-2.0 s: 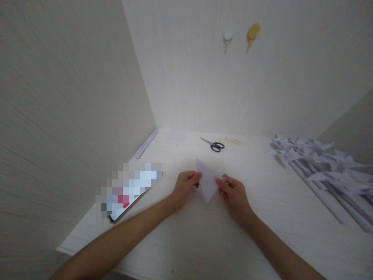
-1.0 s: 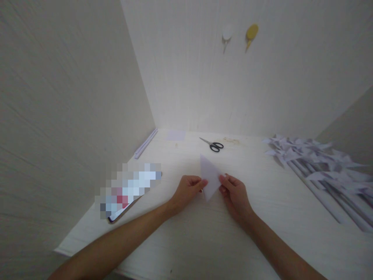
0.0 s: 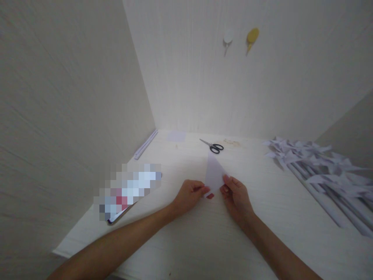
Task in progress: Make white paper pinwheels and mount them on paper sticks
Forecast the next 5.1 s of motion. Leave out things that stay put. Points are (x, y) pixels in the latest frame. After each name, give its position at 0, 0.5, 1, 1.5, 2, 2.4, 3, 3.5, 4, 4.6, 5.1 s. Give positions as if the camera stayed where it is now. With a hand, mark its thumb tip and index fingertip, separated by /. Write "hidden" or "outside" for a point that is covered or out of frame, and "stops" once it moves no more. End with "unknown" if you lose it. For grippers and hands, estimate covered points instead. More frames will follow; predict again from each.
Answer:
white square paper sheet: (214, 174) (218, 172) (220, 171) (210, 176) (203, 180) (209, 207) (210, 212) (211, 213) (211, 211) (198, 188) (199, 189)
left hand: (211, 187)/(213, 196) (212, 190)/(213, 199) (212, 191)/(209, 201) (193, 171)/(207, 183) (195, 172)/(194, 177) (204, 189)/(201, 195) (204, 185)/(199, 191) (204, 179)/(201, 187) (204, 178)/(195, 193) (184, 163)/(180, 179) (194, 175)/(189, 177)
right hand: (224, 175)/(227, 185) (227, 174)/(231, 182) (229, 173)/(233, 182) (222, 188)/(224, 186) (220, 190)/(220, 183) (211, 195)/(215, 201) (209, 200)/(219, 205) (211, 200)/(221, 205) (210, 199)/(219, 204) (220, 191)/(224, 198) (221, 191)/(224, 198)

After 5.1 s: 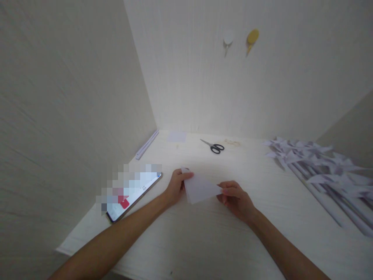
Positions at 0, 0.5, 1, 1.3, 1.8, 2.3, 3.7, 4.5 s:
white square paper sheet: (199, 188) (198, 186) (198, 184) (197, 184) (203, 183) (208, 182) (203, 179) (202, 180)
left hand: (195, 174)/(190, 176) (188, 165)/(195, 171) (189, 166)/(194, 171) (189, 166)/(194, 171) (191, 166)/(198, 172) (194, 170)/(204, 175) (197, 170)/(200, 171) (201, 177)/(200, 173)
right hand: (221, 190)/(225, 197) (220, 191)/(225, 199) (217, 190)/(219, 192) (217, 191)/(218, 193) (219, 186)/(216, 174) (219, 180)/(218, 185) (220, 180)/(222, 191) (219, 181)/(223, 193)

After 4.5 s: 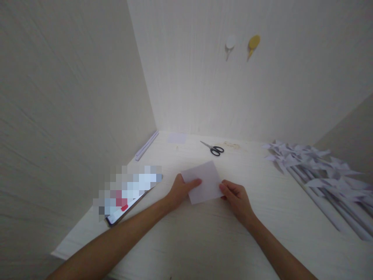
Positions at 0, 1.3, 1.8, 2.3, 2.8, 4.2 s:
white square paper sheet: (203, 183) (209, 198) (204, 182) (202, 178) (202, 177) (205, 154)
black-handled scissors: (213, 149) (213, 149) (213, 149) (213, 149) (212, 148) (235, 194)
left hand: (202, 180)/(201, 175) (207, 189)/(208, 175) (208, 185)/(208, 183) (207, 185)/(207, 186) (205, 183)/(206, 186) (209, 162)/(211, 162)
right hand: (219, 184)/(223, 196) (214, 192)/(220, 199) (214, 187)/(214, 193) (220, 154)/(219, 156) (216, 149)/(218, 149) (227, 197)/(228, 213)

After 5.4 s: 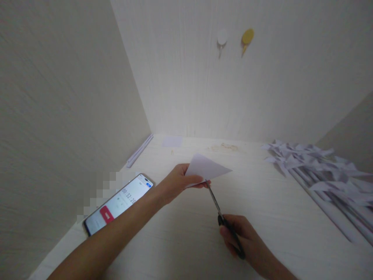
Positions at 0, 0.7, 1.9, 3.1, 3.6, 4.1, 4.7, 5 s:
white square paper sheet: (205, 168) (204, 167) (200, 163) (203, 186) (200, 182) (202, 187) (201, 190) (198, 188)
black-handled scissors: (223, 219) (223, 220) (225, 217) (216, 156) (212, 155) stops
left hand: (206, 180)/(209, 177) (208, 178)/(211, 177) (205, 173)/(207, 172) (205, 196)/(210, 202) (188, 176)/(206, 192) (199, 189)/(201, 186) (199, 186)/(201, 186) (195, 184)/(198, 183)
right hand: (216, 225)/(227, 242) (217, 227)/(227, 243) (220, 226)/(228, 243) (221, 160)/(223, 160) (218, 159)/(217, 158) (230, 167)/(221, 170) (215, 191)/(214, 196) (208, 199)/(212, 207)

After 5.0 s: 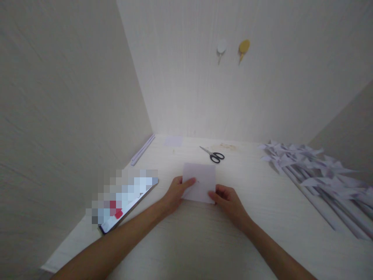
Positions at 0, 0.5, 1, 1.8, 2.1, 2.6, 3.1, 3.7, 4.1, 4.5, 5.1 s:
white square paper sheet: (199, 183) (198, 184) (191, 176) (187, 171) (198, 170) (210, 172) (209, 178) (214, 172) (212, 164) (202, 153) (205, 157)
black-handled scissors: (213, 155) (213, 155) (213, 155) (214, 150) (228, 186) (238, 193) (234, 198) (240, 194) (237, 197) (222, 203) (219, 207)
left hand: (196, 179)/(199, 179) (197, 181)/(199, 181) (191, 176)/(192, 174) (186, 171)/(189, 177) (194, 170)/(188, 181) (207, 169)/(201, 176) (205, 165)/(204, 174) (199, 158)/(209, 165) (211, 171)/(212, 165) (201, 158)/(201, 149) (204, 162)/(205, 158)
right hand: (208, 193)/(211, 200) (208, 194)/(207, 199) (214, 172)/(213, 176) (213, 156)/(214, 162) (212, 189)/(214, 192) (216, 196)/(222, 199) (213, 207)/(222, 210) (220, 197)/(225, 199) (216, 197)/(220, 204) (215, 205)/(216, 216) (210, 211)/(215, 221)

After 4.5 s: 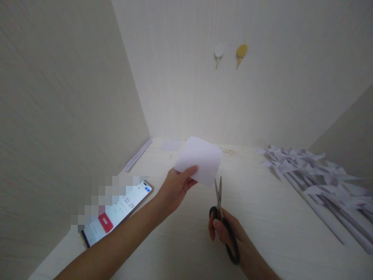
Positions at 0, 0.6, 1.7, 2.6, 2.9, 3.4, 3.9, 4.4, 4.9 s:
white square paper sheet: (199, 160) (202, 164) (203, 166) (203, 164) (203, 164) (202, 164) (202, 163) (204, 165) (209, 172)
left hand: (197, 166)/(198, 156) (201, 171)/(203, 165) (201, 171)/(203, 166) (201, 171)/(203, 164) (201, 171)/(203, 164) (201, 171)/(203, 164) (201, 171)/(203, 163) (202, 172)/(204, 162) (208, 179)/(210, 172)
right hand: (213, 219)/(214, 231) (207, 226)/(214, 237) (206, 227)/(212, 235) (206, 227)/(215, 236) (206, 225)/(216, 236) stops

